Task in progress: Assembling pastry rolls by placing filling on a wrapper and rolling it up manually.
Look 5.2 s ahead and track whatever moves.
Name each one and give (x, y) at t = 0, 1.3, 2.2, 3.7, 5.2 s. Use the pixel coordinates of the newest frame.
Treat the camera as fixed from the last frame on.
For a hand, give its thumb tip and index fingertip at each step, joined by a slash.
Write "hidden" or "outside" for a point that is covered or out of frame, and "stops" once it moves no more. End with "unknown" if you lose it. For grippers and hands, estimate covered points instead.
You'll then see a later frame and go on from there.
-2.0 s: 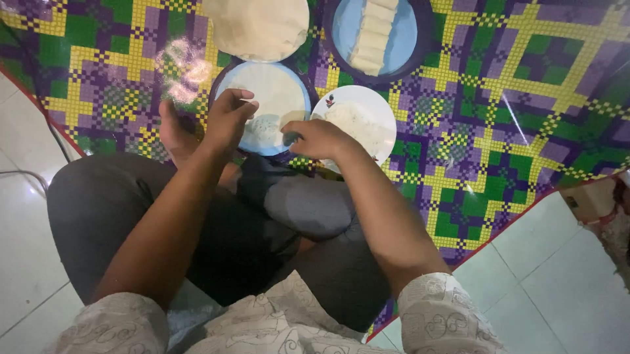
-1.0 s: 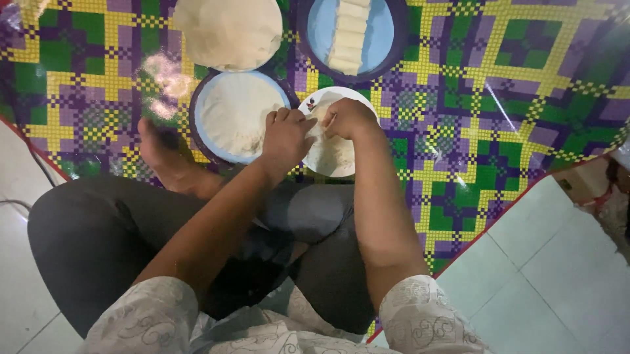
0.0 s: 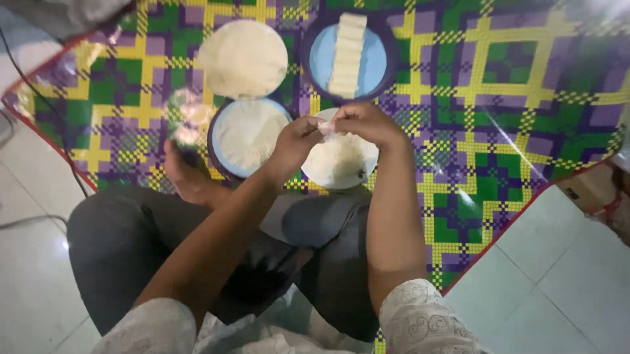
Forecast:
clump of pale shredded filling: (327, 127) (256, 140) (255, 157) (247, 156) (247, 156)
clump of pale shredded filling: hidden hidden hidden (346, 128) (326, 133)
left hand: (326, 130)/(328, 124) (249, 150)/(249, 142) (222, 157)/(238, 153) (269, 184)/(281, 175) (319, 135)/(320, 131)
right hand: (330, 128)/(334, 126) (253, 155)/(247, 131) (246, 159)/(243, 154) (351, 132)/(350, 125) (332, 138)/(335, 139)

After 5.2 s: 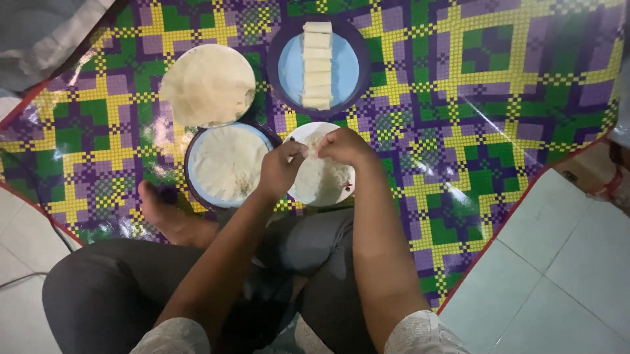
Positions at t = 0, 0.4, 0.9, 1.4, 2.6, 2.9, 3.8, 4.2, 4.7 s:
clump of pale shredded filling: (311, 150) (308, 148) (305, 148) (310, 148) (252, 163) (228, 188) (234, 181) (230, 176) (233, 175)
left hand: (304, 155)/(305, 150) (305, 153)/(305, 144) (301, 154)/(300, 143) (302, 152)/(309, 141) (255, 169)/(249, 157) (225, 195)/(224, 186) (218, 190)/(225, 177) (219, 181)/(216, 183) (221, 181)/(224, 178)
right hand: (318, 155)/(322, 154) (312, 152)/(316, 149) (311, 150)/(314, 147) (316, 153)/(314, 147) (258, 164)/(255, 158) (230, 190)/(230, 187) (255, 187)/(237, 173) (251, 192)/(235, 180) (251, 191)/(239, 185)

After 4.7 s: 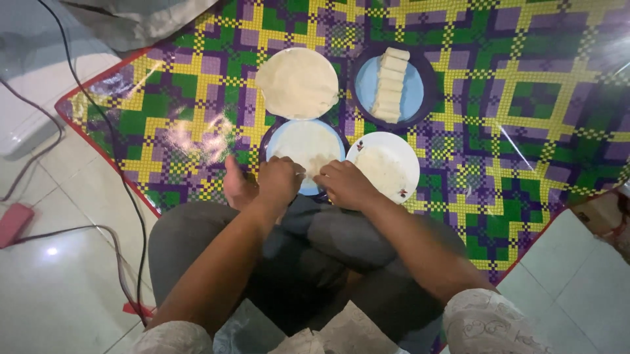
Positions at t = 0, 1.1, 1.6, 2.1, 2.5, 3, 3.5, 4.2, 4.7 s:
clump of pale shredded filling: (311, 171) (313, 177) (309, 178) (310, 181) (310, 180) (317, 176) (318, 176) (324, 180) (324, 180)
left hand: (299, 175)/(301, 172) (297, 178)/(303, 170) (291, 178)/(301, 167) (296, 179)/(302, 174) (296, 176)/(304, 171) (302, 177)/(306, 175) (311, 183)/(311, 174) (301, 179)/(298, 170) (298, 180)/(302, 171)
right hand: (327, 188)/(318, 181) (331, 197)/(322, 187) (328, 203)/(322, 189) (329, 201)/(323, 192) (328, 199)/(323, 191) (342, 184)/(337, 170) (327, 201)/(324, 185) (338, 191)/(338, 171) (338, 192)/(338, 171)

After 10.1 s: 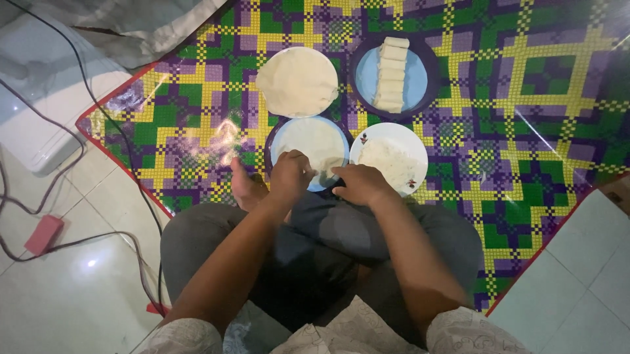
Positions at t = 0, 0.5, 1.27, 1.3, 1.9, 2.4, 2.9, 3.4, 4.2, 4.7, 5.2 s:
left hand: (312, 172)/(308, 171) (313, 174)/(310, 171) (298, 136)/(292, 127) (296, 135)/(291, 126) (296, 136)/(302, 131) (291, 134)/(304, 135) (296, 136)/(307, 139) (296, 134)/(300, 128) (306, 145)/(301, 137) (301, 144)/(296, 138) (308, 155)/(303, 142)
right hand: (335, 189)/(334, 168) (335, 189)/(334, 168) (331, 180)/(327, 140) (331, 180)/(326, 140) (332, 187)/(330, 172) (331, 186)/(329, 172) (333, 182)/(327, 162) (323, 190)/(319, 178) (332, 165)/(320, 146) (331, 171)/(320, 147) (333, 175)/(323, 160)

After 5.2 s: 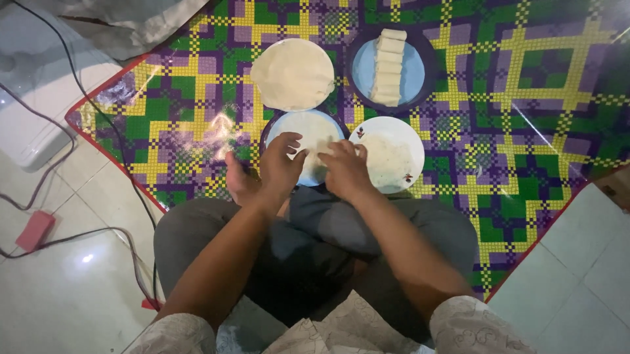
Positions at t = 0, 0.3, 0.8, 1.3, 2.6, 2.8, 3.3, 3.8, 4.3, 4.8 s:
left hand: (305, 152)/(300, 139) (304, 151)/(301, 136) (297, 151)/(302, 154) (300, 149)/(302, 155) (307, 143)/(299, 142) (307, 143)/(300, 142) (308, 146)/(301, 143) (307, 145)/(311, 146) (319, 159)/(320, 154) (318, 157)/(322, 153)
right hand: (330, 172)/(319, 157) (325, 162)/(319, 143) (327, 160)/(321, 141) (333, 142)/(330, 156) (328, 146)/(330, 128) (328, 149)/(332, 127) (329, 150)/(332, 127) (338, 139)/(339, 118) (333, 143)/(333, 116) (347, 143)/(340, 113)

